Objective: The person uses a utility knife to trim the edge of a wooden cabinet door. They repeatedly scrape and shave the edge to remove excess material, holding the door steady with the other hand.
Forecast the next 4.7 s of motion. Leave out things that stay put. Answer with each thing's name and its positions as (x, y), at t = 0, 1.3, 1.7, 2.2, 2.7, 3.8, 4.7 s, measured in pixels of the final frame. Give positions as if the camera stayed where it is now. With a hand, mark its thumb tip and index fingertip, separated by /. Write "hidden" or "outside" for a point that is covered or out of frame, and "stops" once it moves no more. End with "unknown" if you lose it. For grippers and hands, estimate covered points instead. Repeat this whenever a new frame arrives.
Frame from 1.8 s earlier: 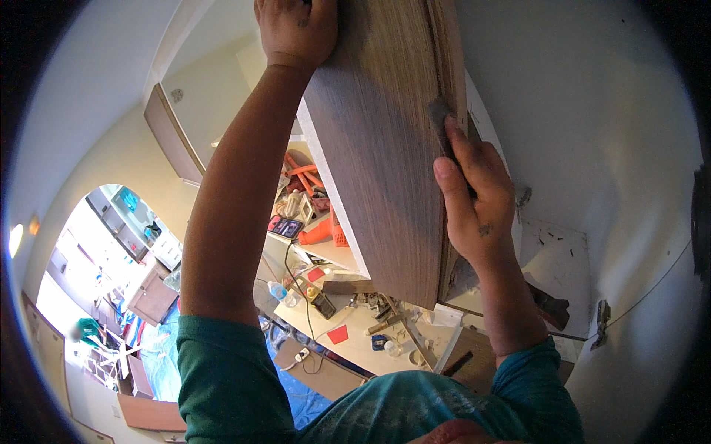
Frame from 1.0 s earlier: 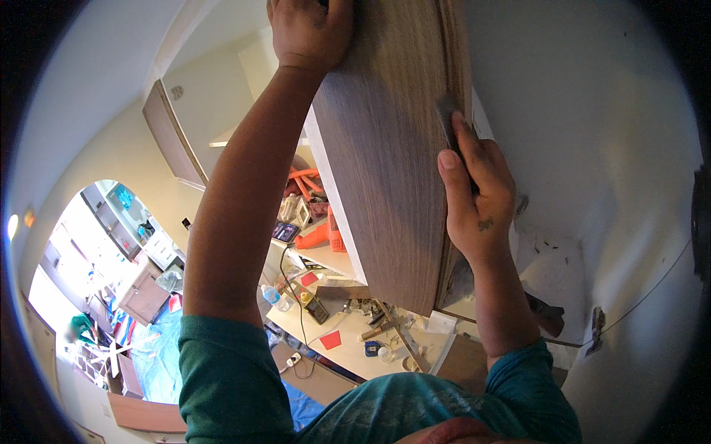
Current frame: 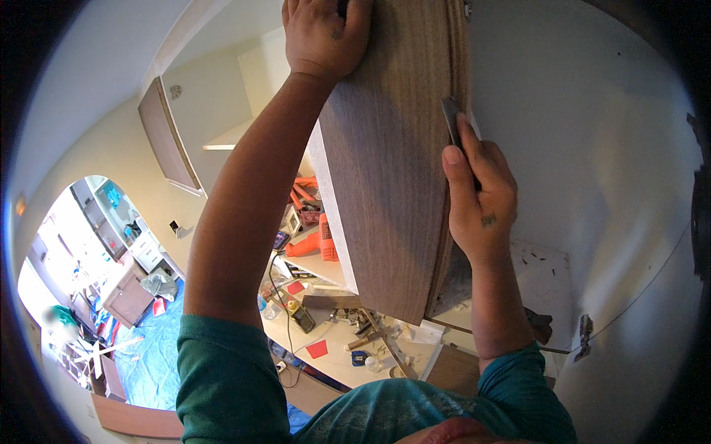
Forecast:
dark metal utility knife: (457, 135) (536, 163) (512, 266) (509, 290) (508, 287) (505, 289) (501, 289)
right hand: (448, 149)/(457, 116) (521, 190)/(535, 153) (510, 276)/(515, 261) (502, 293)/(513, 277) (502, 293)/(511, 277) (498, 292)/(509, 276) (494, 293)/(508, 277)

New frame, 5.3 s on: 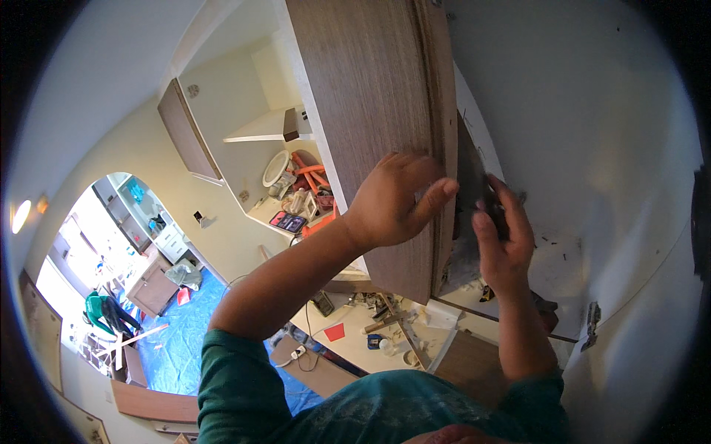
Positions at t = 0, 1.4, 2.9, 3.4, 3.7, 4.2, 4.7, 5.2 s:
dark metal utility knife: (488, 200) (433, 136) (431, 119) (430, 115) (431, 116) (432, 95) (430, 101) (426, 69)
left hand: (448, 190)/(436, 186) (438, 148)/(424, 168) (437, 130)/(422, 146) (437, 129)/(421, 150) (435, 127)/(426, 139) (439, 110)/(426, 124) (434, 110)/(424, 121) (434, 80)/(418, 104)
right hand: (481, 215)/(490, 181) (438, 181)/(442, 145) (435, 159)/(438, 124) (438, 163)/(440, 126) (437, 161)/(439, 124) (439, 146)/(439, 111) (436, 141)/(436, 110) (430, 121)/(434, 89)

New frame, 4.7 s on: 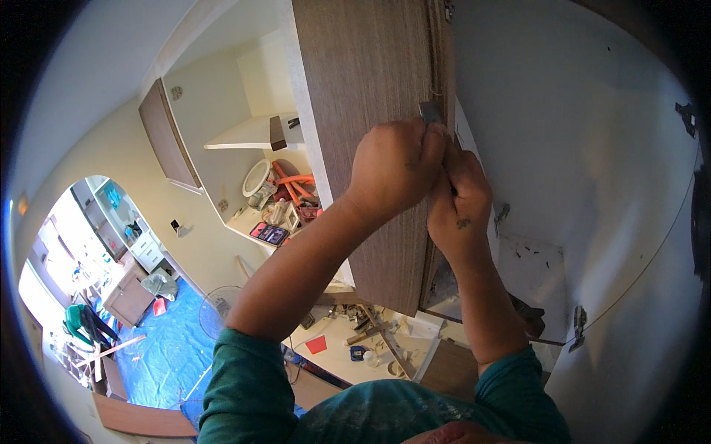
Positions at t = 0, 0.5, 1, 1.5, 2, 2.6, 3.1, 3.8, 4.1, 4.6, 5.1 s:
dark metal utility knife: (432, 118) (431, 85) (431, 104) (430, 77) (430, 86) (430, 91) (430, 72) (507, 182) (507, 189) (488, 178) (476, 183)
left hand: (436, 126)/(424, 136) (440, 97)/(420, 119) (436, 111)/(420, 134) (438, 91)/(419, 109) (439, 96)/(421, 113) (435, 100)/(430, 117) (440, 89)/(429, 105) (435, 64)/(429, 50) (445, 44)/(453, 29) (417, 79)/(409, 90) (401, 96)/(396, 114)
right hand: (437, 158)/(438, 126) (432, 137)/(437, 106) (431, 158)/(442, 114) (430, 134)/(439, 96) (437, 139)/(442, 103) (436, 138)/(442, 104) (439, 130)/(444, 95) (507, 211)/(507, 171) (506, 220)/(506, 180) (477, 205)/(495, 158) (462, 205)/(478, 157)

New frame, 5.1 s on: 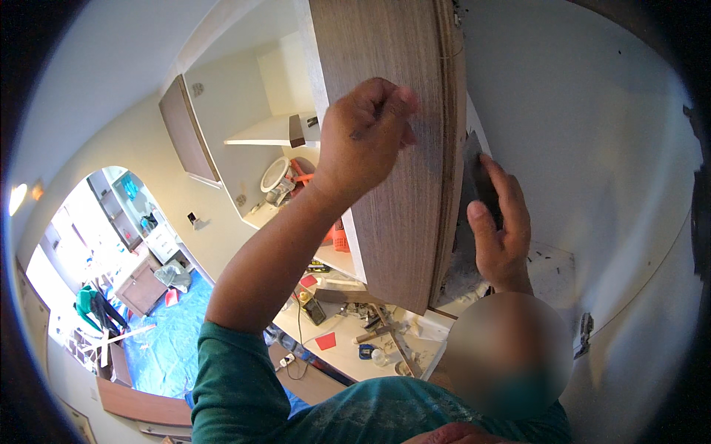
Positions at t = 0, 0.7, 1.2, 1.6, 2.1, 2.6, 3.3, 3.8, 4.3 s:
dark metal utility knife: (483, 181) (443, 104) (438, 85) (438, 88) (437, 78) (437, 76) (438, 51) (431, 25) (441, 52)
left hand: (413, 97)/(408, 114) (453, 116)/(439, 134) (451, 104)/(442, 113) (449, 109)/(442, 115) (447, 100)/(440, 104) (449, 86)/(437, 97) (447, 67)/(437, 74) (442, 46)/(430, 56) (450, 65)/(436, 87)
right hand: (470, 202)/(486, 157) (448, 148)/(450, 114) (444, 137)/(448, 103) (446, 137)/(447, 107) (445, 127)/(447, 97) (446, 116)/(445, 94) (446, 92)/(445, 67) (443, 68)/(442, 61) (447, 92)/(447, 75)

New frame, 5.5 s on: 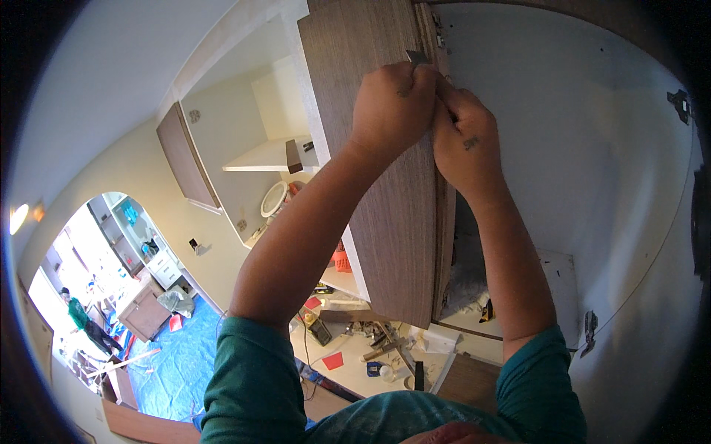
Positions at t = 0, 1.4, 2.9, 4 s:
dark metal utility knife: (419, 59) (445, 321) (442, 349) (440, 114)
left hand: (427, 76)/(421, 84) (401, 31)/(411, 18) (393, 40)/(413, 28) (452, 129)/(442, 152)
right hand: (431, 92)/(428, 81) (454, 339)/(436, 315) (442, 359)/(433, 355) (447, 150)/(447, 111)

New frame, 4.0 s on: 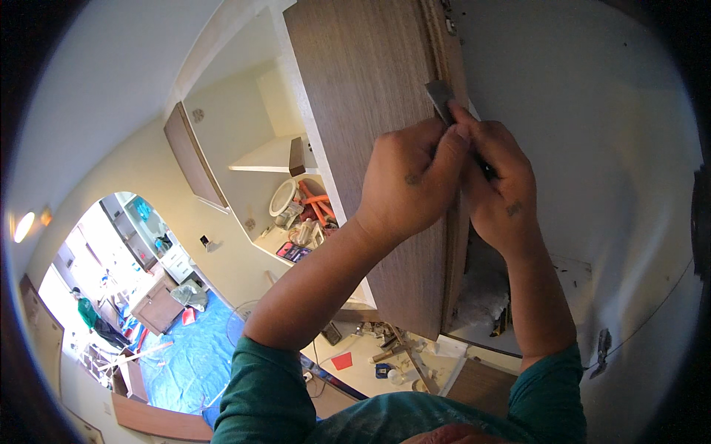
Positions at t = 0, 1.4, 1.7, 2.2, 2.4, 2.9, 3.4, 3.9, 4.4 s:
dark metal utility knife: (447, 111) (435, 105) (433, 104) (436, 111) (436, 113) (439, 112) (433, 104) (429, 85) (431, 96)
left hand: (461, 130)/(449, 156) (443, 121)/(432, 145) (442, 119)/(430, 144) (437, 121)/(426, 146) (440, 126)/(425, 152) (446, 124)/(432, 148) (443, 116)/(432, 144) (447, 100)/(433, 126) (447, 115)/(436, 133)
right hand: (455, 154)/(455, 108) (451, 152)/(447, 110) (448, 150)/(444, 110) (454, 186)/(455, 136) (451, 180)/(454, 133) (451, 171)/(452, 132) (449, 168)/(452, 125) (451, 151)/(450, 115) (451, 156)/(449, 118)

